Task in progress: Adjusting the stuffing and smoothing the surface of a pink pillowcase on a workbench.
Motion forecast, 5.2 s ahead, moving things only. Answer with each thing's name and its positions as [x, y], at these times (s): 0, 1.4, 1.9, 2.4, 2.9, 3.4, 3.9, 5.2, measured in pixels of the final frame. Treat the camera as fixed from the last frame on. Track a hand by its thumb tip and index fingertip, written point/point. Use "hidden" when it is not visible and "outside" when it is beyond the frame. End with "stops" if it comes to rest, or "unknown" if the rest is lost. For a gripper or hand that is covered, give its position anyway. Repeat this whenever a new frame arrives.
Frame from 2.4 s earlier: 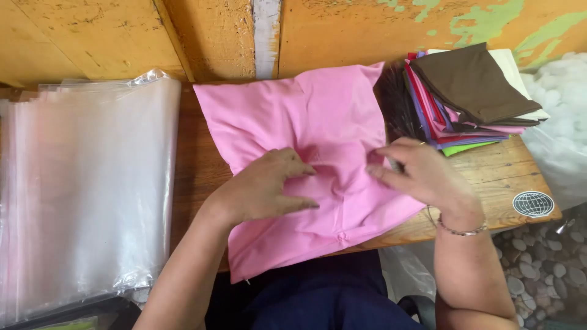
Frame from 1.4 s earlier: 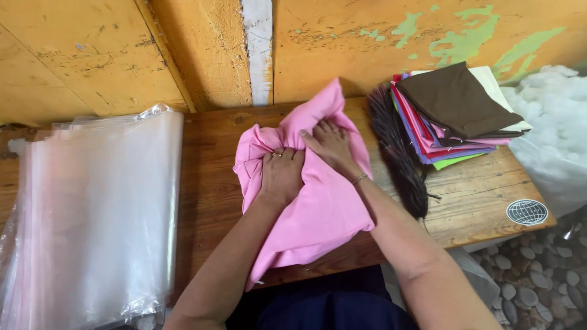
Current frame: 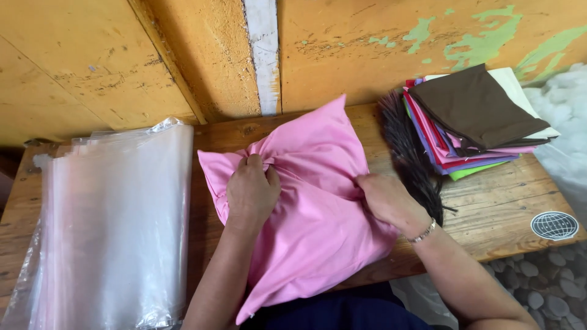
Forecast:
pink stuffed pillow: [303, 202] [329, 206] [321, 198] [325, 201] [318, 195] [327, 201] stops
left hand: [270, 171]/[260, 171] [319, 179]/[298, 145] [310, 179]/[307, 156] [297, 172]/[290, 165] [279, 177]/[269, 174] [302, 166]/[295, 142] [303, 179]/[298, 160] [320, 193]/[311, 180]
right hand: [364, 192]/[361, 190] [333, 161]/[340, 140] [318, 145]/[324, 125] [322, 157]/[332, 137] [364, 164]/[362, 158] [336, 163]/[341, 142] [304, 167]/[317, 134] [329, 192]/[314, 167]

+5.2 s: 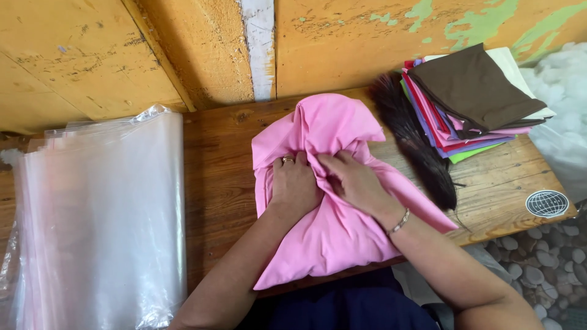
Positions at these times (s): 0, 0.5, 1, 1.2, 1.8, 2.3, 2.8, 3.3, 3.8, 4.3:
pink stuffed pillow: [328, 192] [330, 193] [330, 188] [328, 182] [326, 188] [334, 192] [331, 196] [319, 200] [313, 206] [310, 195]
left hand: [320, 182]/[310, 170] [316, 181]/[307, 169] [304, 176]/[298, 167] [315, 173]/[302, 159] [292, 143]/[271, 120] [299, 164]/[296, 152] [281, 157]/[262, 158] [266, 153]/[261, 141] [313, 176]/[303, 169] [293, 168]/[288, 160]
right hand: [329, 181]/[314, 156] [345, 167]/[339, 144] [351, 161]/[353, 142] [345, 155]/[351, 132] [352, 117]/[355, 94] [324, 119]/[331, 105] [326, 138]/[333, 122] [356, 162]/[376, 122] [346, 168]/[340, 153] [341, 161]/[343, 153]

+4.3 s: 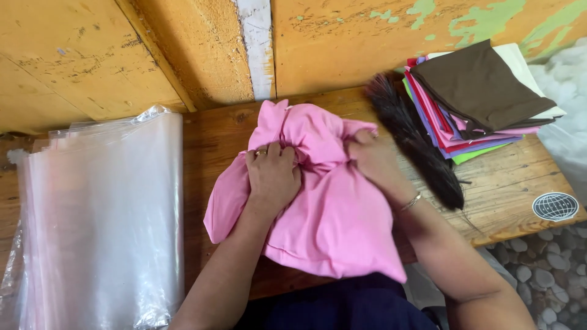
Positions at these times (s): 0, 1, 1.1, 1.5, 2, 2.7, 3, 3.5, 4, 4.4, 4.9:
pink stuffed pillow: [310, 194] [308, 198] [311, 199] [308, 199] [308, 200] [303, 192] [305, 198] [303, 177] [307, 173] [316, 176] [320, 185]
left hand: [293, 167]/[288, 159] [310, 166]/[294, 156] [309, 172]/[302, 166] [305, 174]/[294, 165] [305, 150]/[296, 138] [277, 149]/[264, 134] [268, 176]/[263, 158] [278, 149]/[262, 124] [293, 158]/[286, 155] [313, 167]/[299, 165] [277, 154]/[274, 145]
right hand: [342, 160]/[344, 152] [307, 168]/[319, 163] [326, 145]/[337, 140] [318, 158]/[323, 152] [324, 141]/[318, 137] [340, 145]/[368, 107] [352, 200]/[351, 182] [343, 161]/[353, 136] [318, 149]/[326, 131] [340, 144]/[357, 130] [370, 138]/[395, 115]

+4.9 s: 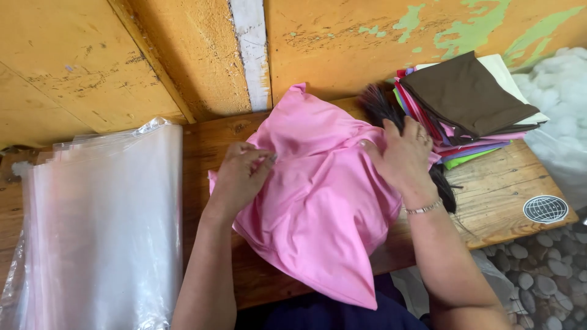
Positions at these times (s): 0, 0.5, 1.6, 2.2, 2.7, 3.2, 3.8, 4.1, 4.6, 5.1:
pink stuffed pillow: [316, 192] [309, 197] [319, 198] [318, 189] [322, 183] [324, 192] [330, 188] [328, 194] [319, 194] [310, 194]
left hand: [274, 162]/[272, 154] [293, 166]/[290, 154] [321, 193]/[311, 161] [297, 181]/[286, 175] [290, 172]/[279, 168] [301, 170]/[277, 143] [305, 172]/[302, 176] [286, 170]/[279, 165] [316, 181]/[298, 146] [299, 183]/[274, 144]
right hand: [364, 146]/[388, 124] [325, 175]/[324, 161] [334, 237]/[320, 187] [333, 188]/[334, 185] [386, 200]/[386, 178] [357, 152]/[364, 132] [331, 158]/[335, 132] [338, 156]/[341, 144] [333, 207]/[337, 181] [331, 185]/[326, 162]

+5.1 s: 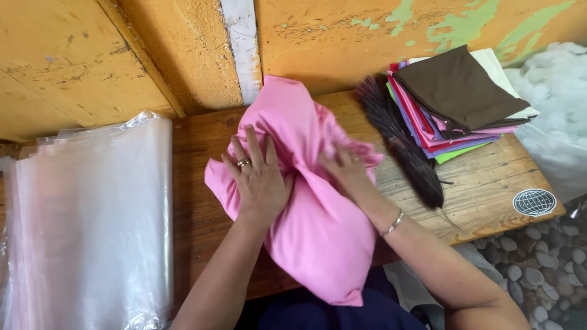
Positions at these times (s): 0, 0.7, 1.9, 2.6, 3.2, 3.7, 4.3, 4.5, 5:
pink stuffed pillow: [303, 188] [316, 181] [303, 177] [307, 187] [305, 189] [302, 177] [295, 181] [298, 177] [314, 170]
left hand: [292, 177]/[266, 137] [300, 160]/[282, 126] [291, 153]/[256, 109] [291, 154]/[284, 133] [297, 174]/[291, 160] [305, 176]/[297, 146] [299, 179]/[295, 151] [305, 175]/[293, 157] [297, 218]/[292, 196]
right hand: [325, 179]/[320, 156] [344, 154]/[344, 130] [341, 192]/[345, 142] [313, 167]/[310, 145] [282, 161]/[282, 145] [319, 134]/[309, 133] [282, 160]/[280, 157] [309, 172]/[301, 158] [357, 210]/[354, 181]

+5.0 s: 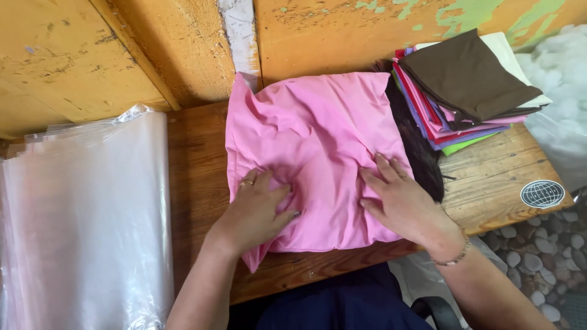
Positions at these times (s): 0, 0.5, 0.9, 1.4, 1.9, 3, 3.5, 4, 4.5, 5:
pink stuffed pillow: [316, 163] [314, 159] [312, 146] [310, 167] [327, 165] [329, 201] [311, 189] [310, 203] [312, 204] [317, 196]
dark feather duster: [415, 138] [415, 138] [415, 138] [415, 138] [415, 138] [415, 138] [415, 138] [415, 138] [407, 131] [367, 133]
left hand: [300, 213]/[294, 190] [279, 197]/[267, 177] [332, 218]/[312, 195] [288, 250]/[264, 225] [325, 227]/[306, 214] [295, 234]/[280, 197] [313, 163]/[298, 131] [305, 185]/[277, 147] [342, 249]/[328, 203] [329, 231]/[314, 188]
right hand: [362, 204]/[358, 174] [375, 185]/[371, 161] [331, 229]/[327, 206] [384, 208]/[385, 197] [334, 223]/[336, 205] [387, 201]/[383, 183] [295, 161]/[295, 136] [326, 169]/[328, 142] [432, 167]/[433, 165] [415, 161]/[409, 147]

